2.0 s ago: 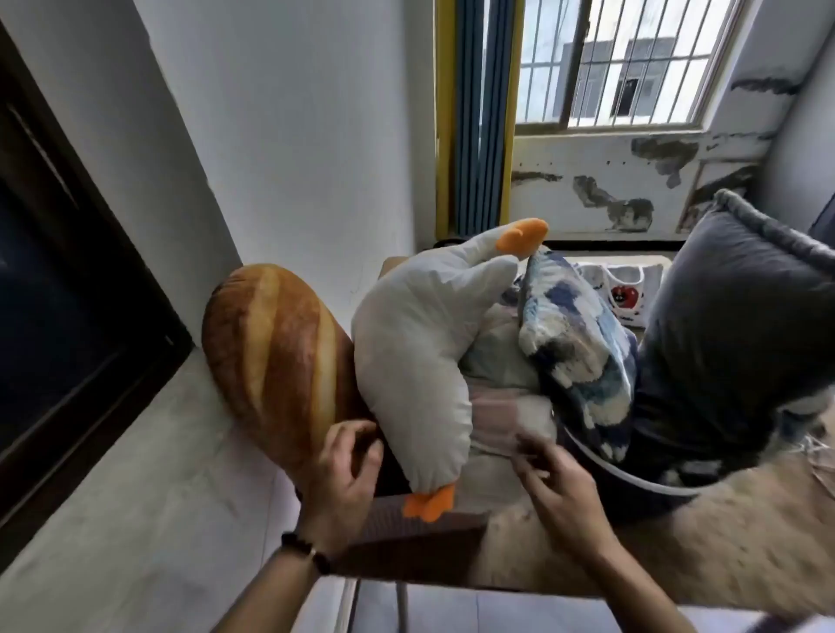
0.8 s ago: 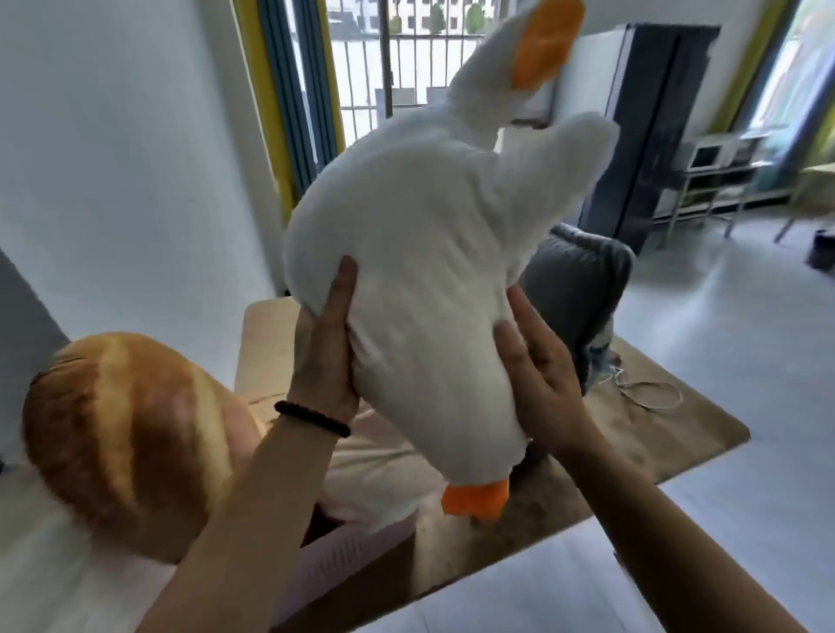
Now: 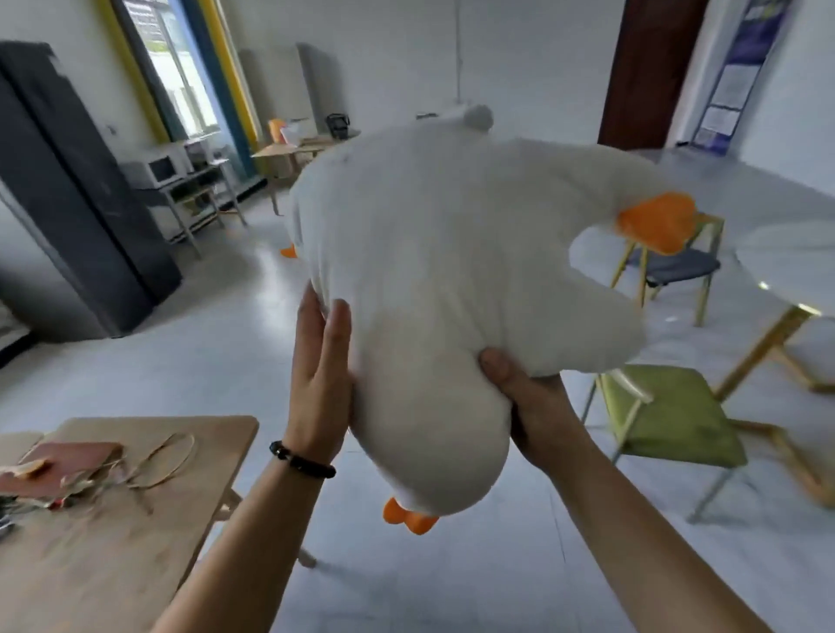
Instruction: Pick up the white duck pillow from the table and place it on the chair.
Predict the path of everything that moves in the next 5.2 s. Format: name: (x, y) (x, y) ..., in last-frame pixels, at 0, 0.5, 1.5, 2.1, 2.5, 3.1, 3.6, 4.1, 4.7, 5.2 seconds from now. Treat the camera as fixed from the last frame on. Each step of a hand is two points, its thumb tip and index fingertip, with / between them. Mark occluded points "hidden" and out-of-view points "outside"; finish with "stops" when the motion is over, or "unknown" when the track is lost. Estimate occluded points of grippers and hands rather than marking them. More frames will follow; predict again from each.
white duck plush pillow: (450, 294) (516, 208) (624, 133) (705, 150) (704, 188) (663, 222) stops
left hand: (347, 296)/(339, 258) (472, 213)/(466, 212) (593, 134)/(584, 125) (673, 147)/(676, 151) (678, 188)/(677, 198) (662, 221)/(644, 226) (653, 225)/(642, 226) (663, 216)/(665, 214) stops
right hand: (478, 360)/(477, 326) (524, 240)/(536, 236) (621, 147)/(622, 159) (684, 152)/(698, 167) (685, 194)/(702, 200) (644, 238)/(678, 245) (641, 240)/(671, 247) (676, 223)/(688, 225) (683, 234)/(697, 240) (653, 255)/(664, 258)

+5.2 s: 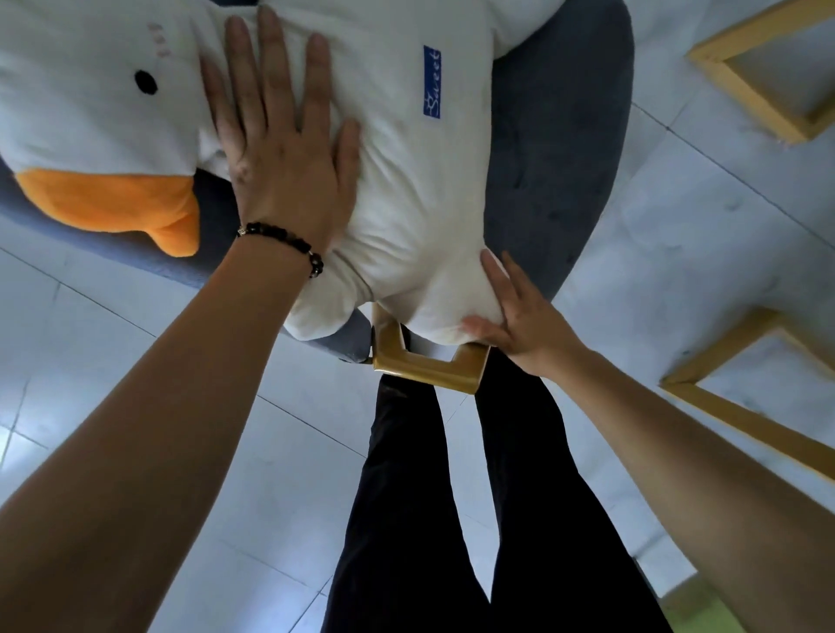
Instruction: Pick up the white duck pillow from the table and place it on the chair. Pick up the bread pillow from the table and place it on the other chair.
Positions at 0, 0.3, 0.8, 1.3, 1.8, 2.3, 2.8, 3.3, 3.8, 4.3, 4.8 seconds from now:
white duck plush pillow: (365, 131) (349, 118) (342, 110) (347, 126) (350, 116) stops
left hand: (350, 116)/(308, 32) (357, 295)/(357, 238) (121, 23)/outside (231, 135)/(174, 17) (214, 240)/(193, 154) unknown
right hand: (466, 314)/(484, 249) (453, 306)/(468, 240) (322, 242)/(367, 120) (370, 263)/(410, 159) (444, 263)/(462, 196) unknown

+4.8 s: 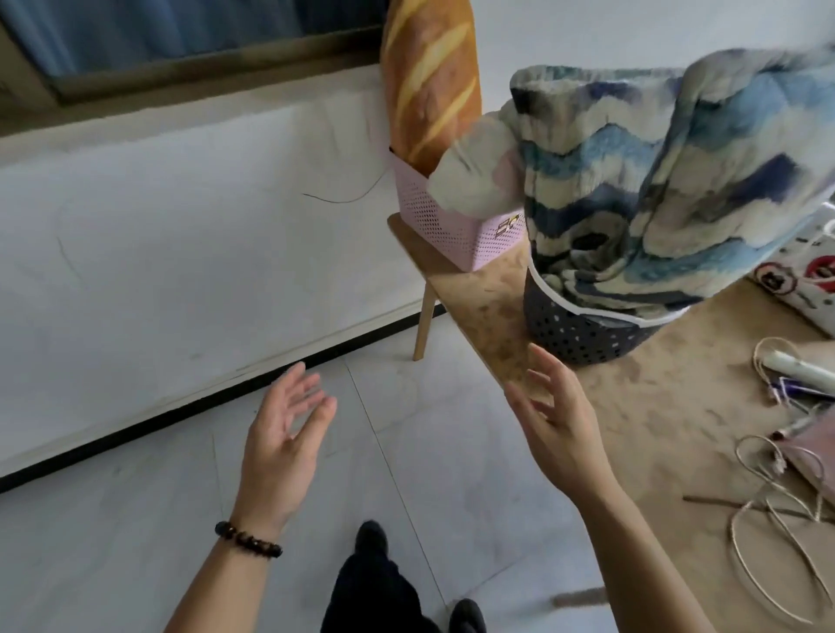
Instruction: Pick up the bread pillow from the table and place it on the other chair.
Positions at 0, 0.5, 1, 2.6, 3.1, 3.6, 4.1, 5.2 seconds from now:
bread loaf pillow: (433, 85) (433, 85) (432, 103) (359, 19) outside hidden hidden outside
left hand: (336, 400)/(307, 363) (364, 193)/(358, 175) (417, 83)/(373, 72) outside outside unknown
right hand: (510, 386)/(527, 345) (452, 185)/(484, 173) (443, 141)/(480, 115) (246, 125)/(272, 158) outside unknown

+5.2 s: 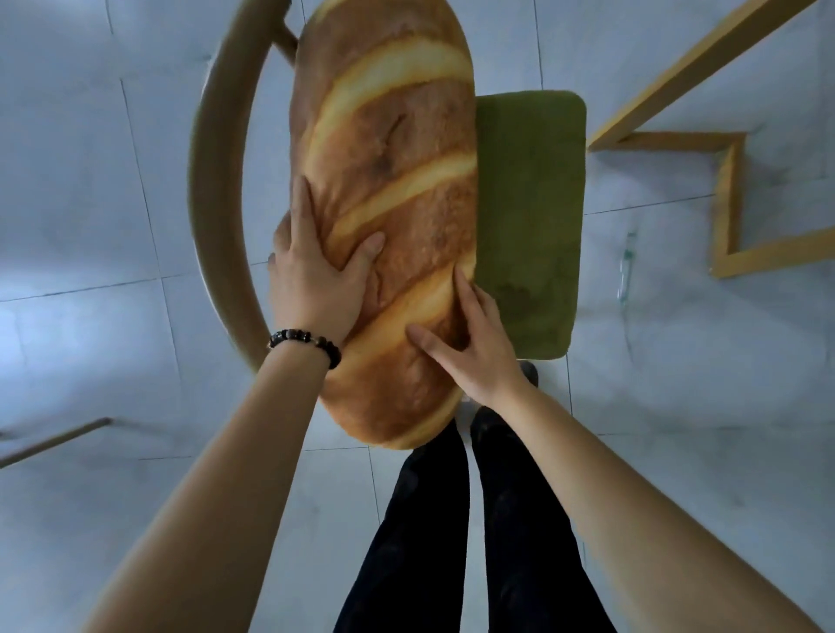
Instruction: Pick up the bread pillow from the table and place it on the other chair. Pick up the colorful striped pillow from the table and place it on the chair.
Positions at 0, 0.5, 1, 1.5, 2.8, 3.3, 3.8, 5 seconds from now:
bread loaf pillow: (389, 215) (380, 218) (380, 215) (378, 209) (383, 246) stops
left hand: (380, 231)/(296, 176) (352, 254)/(313, 199) (350, 253)/(313, 200) (348, 250)/(315, 196) (57, 541)/(66, 421) outside outside outside
right hand: (412, 328)/(458, 263) (388, 324)/(458, 262) (359, 69)/(410, 44) (383, 291)/(440, 246) (478, 448)/(506, 346) unknown

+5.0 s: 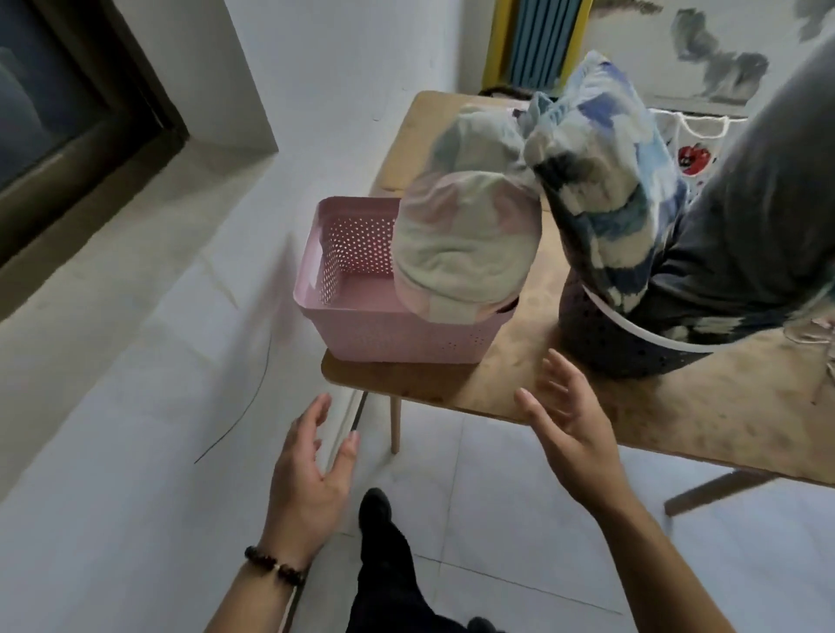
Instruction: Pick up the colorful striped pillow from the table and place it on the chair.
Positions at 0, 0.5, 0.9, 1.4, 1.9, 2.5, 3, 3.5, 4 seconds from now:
pastel striped shell pillow: (467, 228) (451, 197) (443, 169) outside (824, 271) hidden hidden hidden hidden
left hand: (353, 433)/(327, 389) (379, 308)/(365, 297) (382, 270)/(357, 284) (367, 158)/(374, 166) (709, 6)/(728, 61) unknown
right hand: (517, 397)/(544, 348) (424, 224)/(506, 189) (439, 173)/(478, 175) outside unknown

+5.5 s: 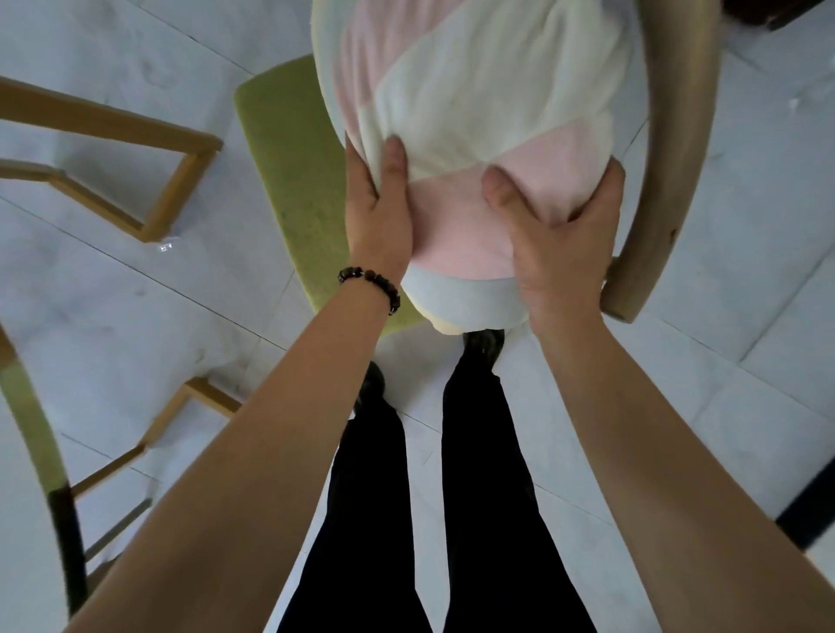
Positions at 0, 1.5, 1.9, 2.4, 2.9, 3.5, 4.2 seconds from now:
pastel striped shell pillow: (476, 131) hidden hidden hidden hidden (459, 107) hidden

